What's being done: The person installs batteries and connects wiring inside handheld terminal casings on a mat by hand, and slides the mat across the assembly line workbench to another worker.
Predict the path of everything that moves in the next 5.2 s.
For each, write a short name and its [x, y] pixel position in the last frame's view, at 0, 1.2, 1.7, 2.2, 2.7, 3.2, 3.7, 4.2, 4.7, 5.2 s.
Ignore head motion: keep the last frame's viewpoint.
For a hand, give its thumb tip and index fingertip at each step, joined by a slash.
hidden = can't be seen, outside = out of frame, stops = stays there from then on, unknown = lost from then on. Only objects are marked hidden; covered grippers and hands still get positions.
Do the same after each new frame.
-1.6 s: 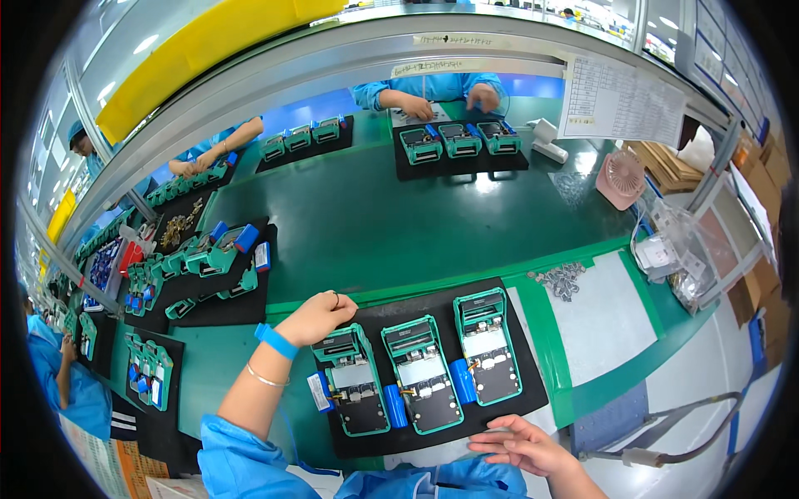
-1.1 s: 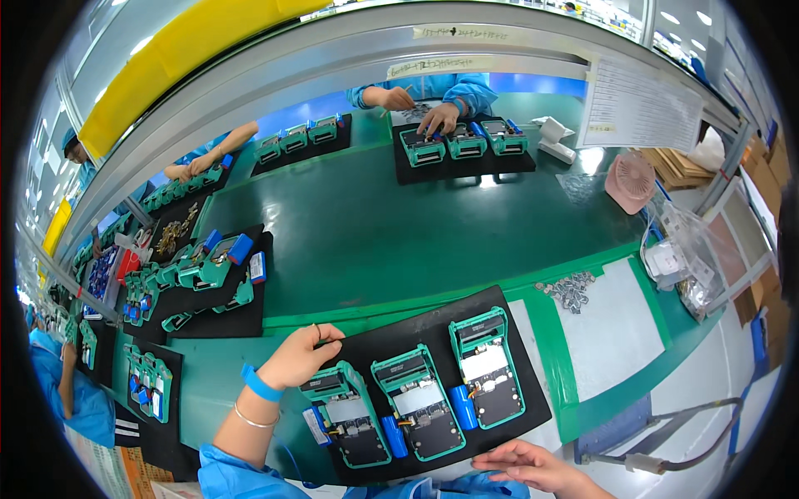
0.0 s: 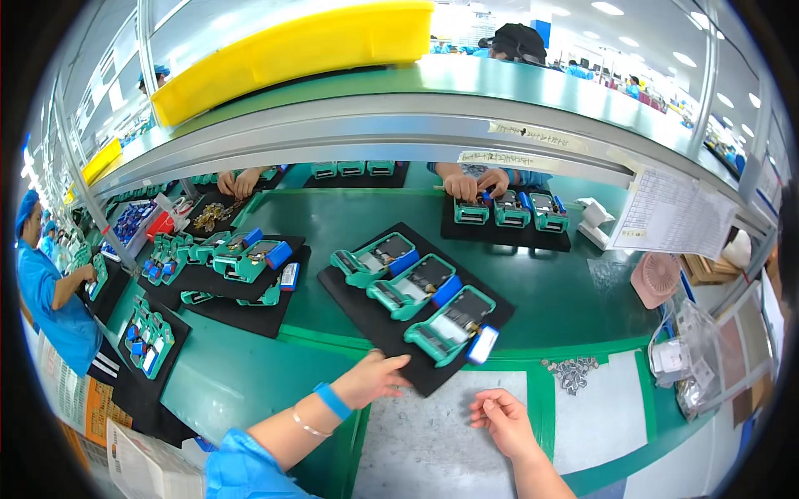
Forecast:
black mat with three green terminal casings: [415, 306] [435, 286] stops
black mat with three green terminal casings: [150, 339] [157, 343] [169, 377] [291, 426] [425, 432] [418, 437] stops
green terminal casing: hidden [141, 335] [145, 369] [244, 412] [379, 427] stops
green terminal casing: hidden [153, 339] [161, 369] [286, 423] [428, 438] stops
green terminal casing: hidden [166, 346] [180, 368] [332, 421] [482, 424] stops
blue battery pack: hidden [133, 335] [136, 377] [245, 433] [393, 453] [389, 456] [325, 427] stops
blue battery pack: hidden [146, 348] [157, 385] [288, 450] [437, 467] stops
blue battery pack: hidden [161, 361] [178, 384] [337, 449] [490, 453] stops
left hand: [408, 355]/[404, 358] [162, 389]/[162, 398] [193, 417]/[200, 430] [363, 496]/outside [353, 473]/[363, 465] [386, 471]/[386, 443] [324, 420]/[316, 385] [359, 398]/[360, 377] [369, 404]/[370, 383] [373, 405]/[370, 381]
right hand: [486, 402]/[477, 396] [494, 398]/[489, 396] [483, 404]/[478, 401] [361, 448]/[359, 441] [524, 441]/[522, 444] [542, 400]/[568, 373] [557, 409]/[556, 403] [550, 413]/[554, 412] [564, 411]/[566, 409] [534, 407]/[536, 404]

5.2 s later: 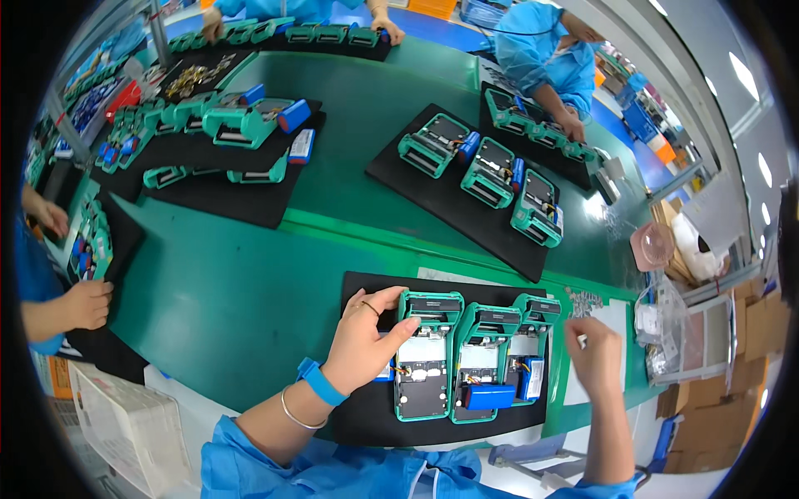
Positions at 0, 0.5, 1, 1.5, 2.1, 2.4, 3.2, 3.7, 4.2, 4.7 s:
green terminal casing: [426, 356] [424, 355] [424, 355] [428, 357] [394, 340] stops
green terminal casing: [481, 362] [481, 362] [481, 362] [481, 362] [481, 362] [471, 353] [474, 363] [473, 361] [472, 361] [458, 358]
blue battery pack: [488, 397] [488, 397] [488, 397] [488, 397] [488, 397] [495, 397] [437, 355] stops
left hand: [414, 323]/[406, 291] [415, 318]/[409, 291] [417, 321]/[411, 291] [417, 324]/[410, 293] [457, 403]/[471, 366] [484, 414]/[503, 380] [449, 430]/[471, 387] [460, 427]/[468, 387] [460, 427]/[469, 385] [446, 425]/[457, 387]
right hand: [569, 336]/[570, 333] [455, 369]/[446, 355] [454, 364]/[449, 356] [454, 357]/[455, 354] [571, 333]/[572, 330] [561, 327]/[565, 326] [567, 340]/[568, 340] [497, 376]/[494, 362] [491, 369]/[491, 360] [514, 349]/[518, 347]

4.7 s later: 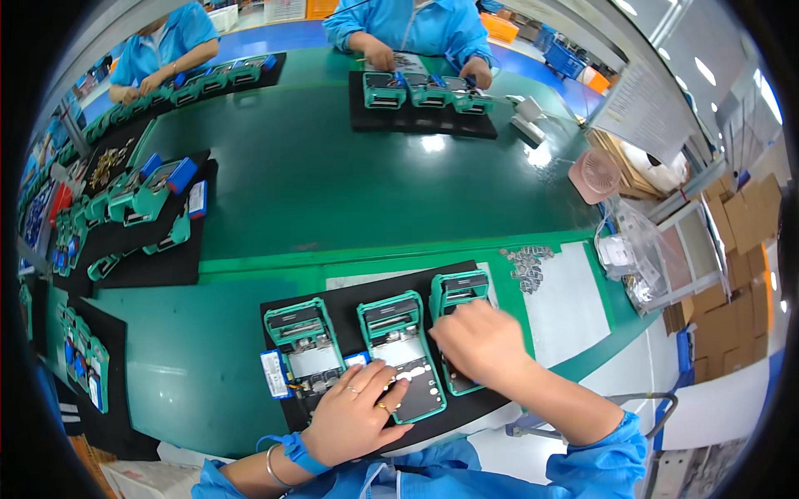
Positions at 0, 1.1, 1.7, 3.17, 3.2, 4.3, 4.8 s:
black mat with three green terminal casings: [385, 359] [385, 359] [385, 359] [394, 361] [390, 360] [337, 243] [404, 187]
green terminal casing: [308, 356] [308, 356] [308, 356] [312, 368] [309, 368] [308, 161] [346, 153]
green terminal casing: [401, 356] [394, 350] [394, 350] [397, 357] [393, 356] [322, 218] [416, 171]
green terminal casing: [461, 327] [470, 331] [468, 329] [474, 332] [471, 331] [358, 285] [483, 185]
blue battery pack: [275, 374] [275, 374] [275, 374] [275, 378] [271, 378] [344, 174] [383, 138]
blue battery pack: [357, 362] [357, 362] [357, 362] [359, 374] [356, 373] [349, 247] [449, 173]
blue battery pack: hidden [465, 390] [456, 381] [446, 377] [442, 376] [392, 321] [509, 186]
left hand: [409, 425]/[405, 386] [459, 395]/[461, 372] [471, 414]/[468, 361] [334, 279]/[324, 287] [334, 282]/[325, 288] [285, 286]/[283, 282] [412, 255]/[415, 259]
right hand: [454, 333]/[455, 331] [525, 288]/[525, 287] [488, 336]/[483, 325] [476, 429]/[462, 429] [472, 429]/[457, 428] [503, 274]/[498, 288] [480, 280]/[474, 293]

